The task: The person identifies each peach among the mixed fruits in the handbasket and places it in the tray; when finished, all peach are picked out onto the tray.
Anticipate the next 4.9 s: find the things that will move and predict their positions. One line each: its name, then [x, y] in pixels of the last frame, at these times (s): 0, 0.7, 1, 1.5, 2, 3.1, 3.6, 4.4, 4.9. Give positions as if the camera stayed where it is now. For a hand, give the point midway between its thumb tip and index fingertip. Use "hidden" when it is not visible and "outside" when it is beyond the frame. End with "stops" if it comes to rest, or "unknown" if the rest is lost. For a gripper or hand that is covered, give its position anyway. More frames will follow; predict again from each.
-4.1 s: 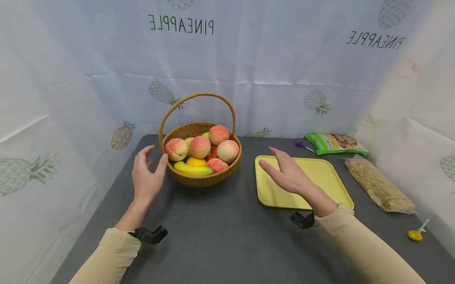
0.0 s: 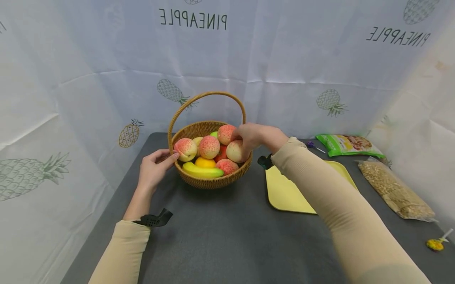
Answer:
pink and cream peach: [237, 151] [238, 144] [247, 141] [267, 142] [283, 149] [283, 160] [280, 161] [276, 161] [276, 162]
right hand: [237, 153] [239, 146] [249, 140] [270, 141] [283, 147] [282, 160] [278, 159] stops

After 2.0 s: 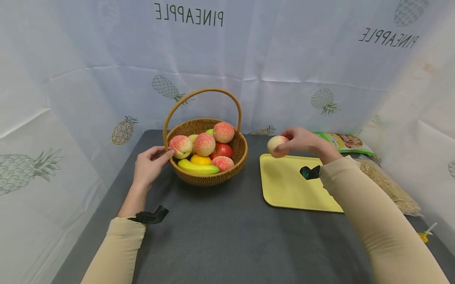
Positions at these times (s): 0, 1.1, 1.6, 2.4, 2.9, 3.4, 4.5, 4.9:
pink and cream peach: [278, 146] [278, 158] [275, 158] [271, 159] stops
right hand: [278, 145] [277, 158] [273, 157] [270, 159] [272, 156] [272, 139] [231, 128] [219, 134]

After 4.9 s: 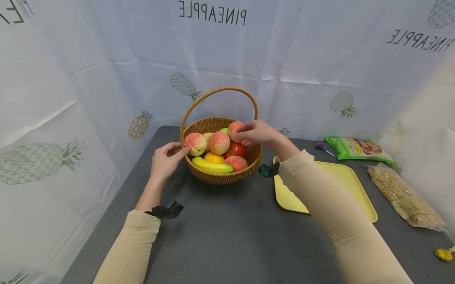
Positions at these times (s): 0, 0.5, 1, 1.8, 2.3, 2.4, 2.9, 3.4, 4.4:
pink and cream peach: [219, 143] [219, 143] [218, 142] [219, 141] [219, 142] [219, 141] [230, 137] [254, 135] [315, 150]
right hand: [234, 134] [225, 140] [219, 139] [220, 141] [218, 137] [218, 135] [230, 133] [255, 132] [318, 148]

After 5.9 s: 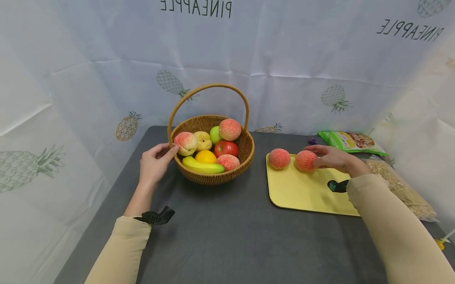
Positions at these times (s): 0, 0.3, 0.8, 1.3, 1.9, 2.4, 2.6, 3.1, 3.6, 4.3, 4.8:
pink and cream peach: [186, 144] [186, 144] [186, 144] [186, 144] [186, 144] [186, 144] [186, 144] [186, 144] [185, 144] [186, 141] [200, 138]
right hand: [310, 158] [315, 151] [298, 139] [270, 134] [231, 132] [208, 133] [203, 130] [187, 131] [180, 135] [181, 137] [197, 132]

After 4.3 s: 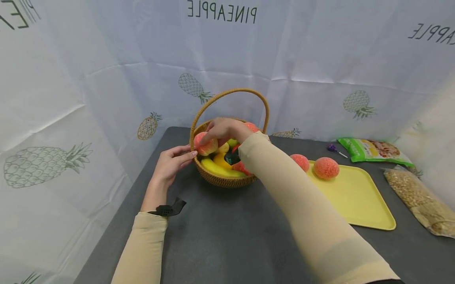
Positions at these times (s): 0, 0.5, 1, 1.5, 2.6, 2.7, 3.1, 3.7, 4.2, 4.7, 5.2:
pink and cream peach: [205, 144] [220, 141] [248, 138] [284, 141] [358, 161] [363, 165] [365, 171] stops
right hand: [201, 140] [218, 135] [245, 134] [283, 136] [358, 156] [362, 158] [363, 166] [363, 170] [369, 165] [355, 148] [317, 142]

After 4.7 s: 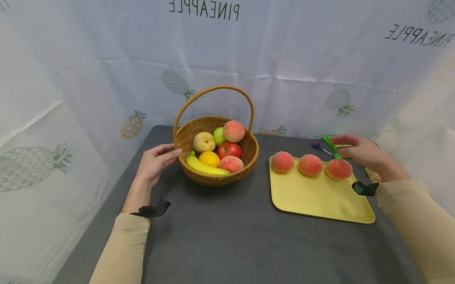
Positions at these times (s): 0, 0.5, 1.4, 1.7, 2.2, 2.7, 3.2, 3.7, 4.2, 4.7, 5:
pink and cream peach: [234, 131] [234, 131] [234, 131] [233, 132] [233, 131] [230, 131] [229, 132] [247, 134] [275, 141] [293, 149] [300, 155]
right hand: [336, 145] [299, 139] [246, 132] [232, 127] [232, 127] [228, 130] [226, 131] [241, 131] [269, 138] [286, 144] [293, 153]

